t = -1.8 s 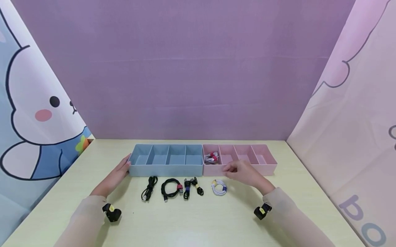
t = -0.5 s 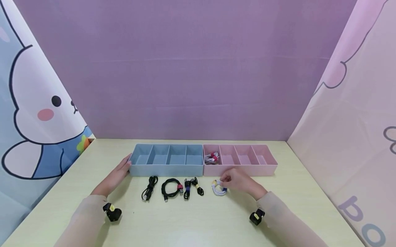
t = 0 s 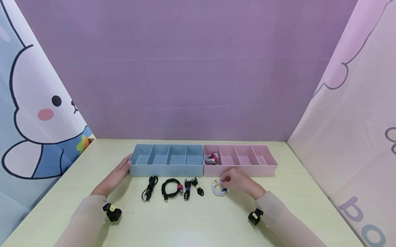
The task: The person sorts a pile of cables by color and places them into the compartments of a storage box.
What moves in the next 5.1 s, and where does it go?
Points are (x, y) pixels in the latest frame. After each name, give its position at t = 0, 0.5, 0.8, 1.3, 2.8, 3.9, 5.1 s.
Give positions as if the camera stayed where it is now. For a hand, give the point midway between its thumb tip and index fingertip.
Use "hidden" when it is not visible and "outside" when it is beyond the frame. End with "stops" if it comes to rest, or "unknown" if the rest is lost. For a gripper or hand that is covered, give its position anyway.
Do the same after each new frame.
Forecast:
coiled white cable: (219, 188) (219, 189) (219, 189) (219, 187) (219, 177) (218, 169) (216, 159)
right hand: (219, 185) (220, 185) (220, 185) (220, 181) (222, 172) (221, 164) (219, 155)

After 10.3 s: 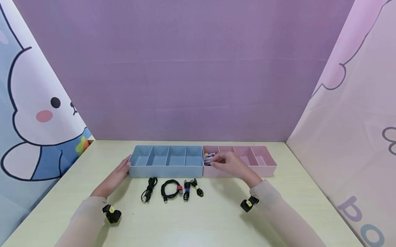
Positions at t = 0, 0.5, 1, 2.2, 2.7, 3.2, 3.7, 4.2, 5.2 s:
right hand: (210, 164) (206, 171) (201, 176) (197, 184) (195, 186) (195, 188) (195, 189) (196, 190) (195, 183)

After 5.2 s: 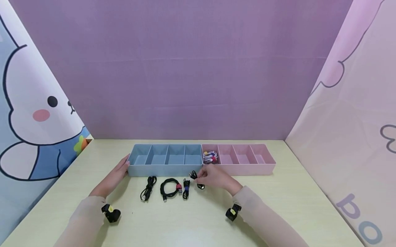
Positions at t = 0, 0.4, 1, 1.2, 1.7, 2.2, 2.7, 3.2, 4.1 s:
black cable with yellow tie: (197, 180) (197, 175) (196, 166) (196, 163) (195, 158) (194, 154) (195, 152) (196, 152) (192, 161)
right hand: (195, 181) (195, 176) (195, 167) (194, 165) (193, 160) (192, 156) (193, 153) stops

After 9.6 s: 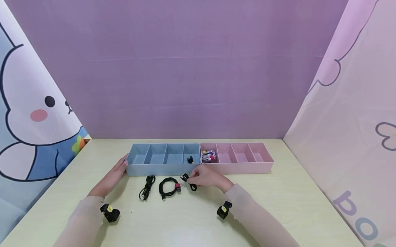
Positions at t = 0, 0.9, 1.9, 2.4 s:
black cable with blue tie: (189, 182) (189, 174) (190, 162) hidden
right hand: (188, 182) (188, 174) (189, 163) unknown

